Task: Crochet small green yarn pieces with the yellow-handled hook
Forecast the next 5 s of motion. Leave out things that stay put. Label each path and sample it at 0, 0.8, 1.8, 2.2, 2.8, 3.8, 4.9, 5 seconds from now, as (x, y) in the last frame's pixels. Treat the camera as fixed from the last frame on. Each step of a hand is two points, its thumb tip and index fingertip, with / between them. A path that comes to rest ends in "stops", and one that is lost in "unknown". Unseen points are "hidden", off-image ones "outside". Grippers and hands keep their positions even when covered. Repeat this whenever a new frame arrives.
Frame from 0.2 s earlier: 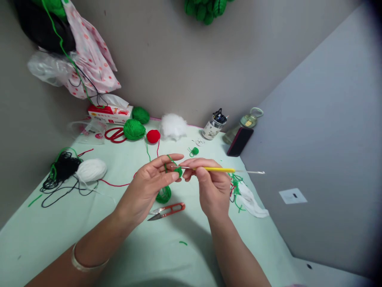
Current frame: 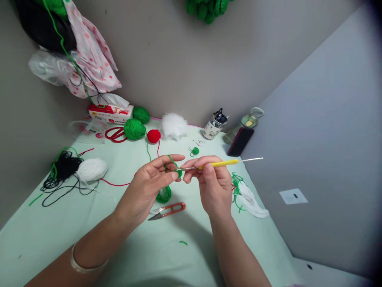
yellow-handled crochet hook: (220, 163) (227, 178) (216, 165) (222, 162) (206, 208) (220, 168) (197, 205) (190, 201)
right hand: (205, 163)/(194, 167) (203, 172)/(193, 171) (197, 163)/(189, 164) (208, 162)/(196, 166) (187, 181)/(176, 174) (200, 165)/(191, 165) (184, 181)/(173, 174) (187, 179)/(174, 172)

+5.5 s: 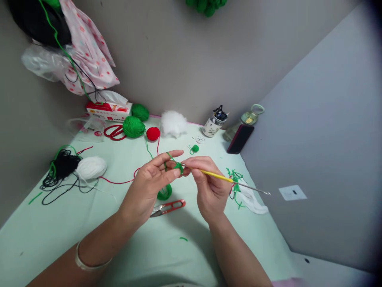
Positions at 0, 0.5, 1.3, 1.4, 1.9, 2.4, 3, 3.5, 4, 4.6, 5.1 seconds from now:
yellow-handled crochet hook: (216, 175) (222, 166) (214, 161) (211, 170) (218, 159) (224, 184) (195, 199) (211, 183) (214, 170) (223, 172) (221, 175)
left hand: (183, 167)/(182, 151) (175, 162)/(179, 153) (182, 168)/(185, 156) (184, 169)/(185, 155) (180, 168)/(183, 155) (180, 168)/(181, 154) (182, 166)/(184, 155) (182, 166)/(181, 150) (183, 168)/(184, 154) (179, 168)/(180, 154) (178, 164)/(181, 153)
right hand: (194, 168)/(184, 166) (203, 162)/(195, 162) (198, 161)/(190, 164) (190, 168)/(183, 167) (206, 160)/(195, 163) (200, 177)/(190, 170) (187, 177)/(176, 171) (186, 173)/(177, 167) (196, 166)/(186, 166) (203, 168)/(191, 167) (197, 169)/(187, 165)

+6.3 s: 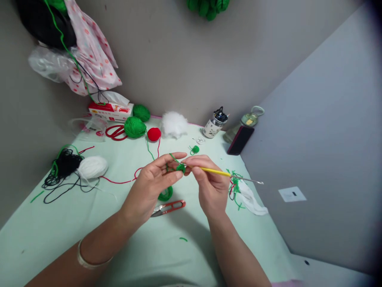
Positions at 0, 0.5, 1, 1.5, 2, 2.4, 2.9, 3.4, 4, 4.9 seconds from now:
yellow-handled crochet hook: (215, 171) (213, 169) (210, 183) (219, 166) (219, 164) (215, 178) (221, 163) (228, 174) (225, 179) (218, 171)
left hand: (185, 169)/(187, 156) (184, 168)/(179, 145) (181, 165)/(184, 153) (180, 164)/(180, 149) (179, 165)/(184, 152) (184, 169)/(186, 153) (187, 172)/(187, 154) (182, 169)/(185, 155) (181, 165)/(185, 153) (185, 170)/(187, 157)
right hand: (193, 167)/(185, 165) (192, 165)/(184, 163) (192, 170)/(181, 167) (198, 163)/(189, 164) (202, 160)/(194, 162) (196, 169)/(187, 167) (204, 161)/(196, 163) (204, 172)/(193, 172) (197, 173)/(187, 170) (199, 166)/(190, 167)

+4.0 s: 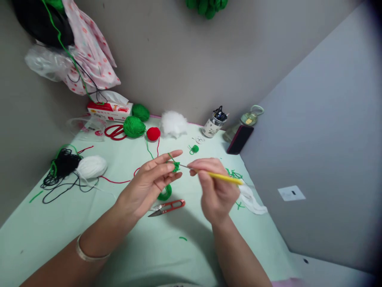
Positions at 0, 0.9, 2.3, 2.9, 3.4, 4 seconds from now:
yellow-handled crochet hook: (223, 178) (216, 170) (222, 161) (218, 182) (189, 197) (214, 164)
right hand: (195, 171)/(185, 168) (197, 165)/(188, 165) (207, 161)/(196, 164) (193, 171)/(183, 167) (184, 174)/(174, 168) (197, 161)/(188, 161)

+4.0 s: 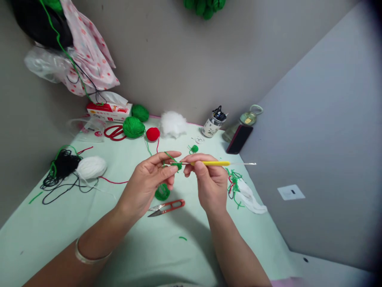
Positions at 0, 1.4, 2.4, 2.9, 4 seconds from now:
yellow-handled crochet hook: (213, 163) (225, 164) (219, 173) (199, 190) (200, 156)
right hand: (196, 161)/(187, 161) (208, 163)/(196, 165) (195, 168)/(185, 165) (183, 172)/(175, 164) (193, 152)/(187, 156)

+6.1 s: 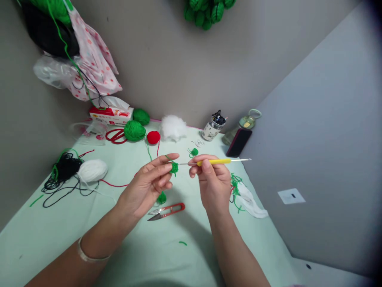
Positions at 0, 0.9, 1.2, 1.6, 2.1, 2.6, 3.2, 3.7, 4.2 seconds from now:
yellow-handled crochet hook: (216, 162) (221, 168) (217, 193) (187, 203) (212, 171) (220, 165) stops
small green crochet piece: (174, 167) (179, 170) (180, 170) (180, 169) (180, 170) (175, 169) (177, 171) (178, 173) (177, 174)
left hand: (176, 166)/(179, 156) (180, 168)/(180, 156) (180, 168)/(179, 151) (182, 168)/(181, 154) (184, 170)/(183, 155) (178, 167)/(180, 155) (180, 168)/(179, 166) (181, 169)/(180, 168) (180, 168)/(181, 169)
right hand: (201, 160)/(192, 162) (204, 167)/(191, 167) (197, 181)/(188, 173) (184, 180)/(174, 172) (194, 166)/(186, 165) (203, 162)/(193, 162) (206, 163)/(196, 165) (204, 164)/(195, 167) (203, 165)/(194, 167)

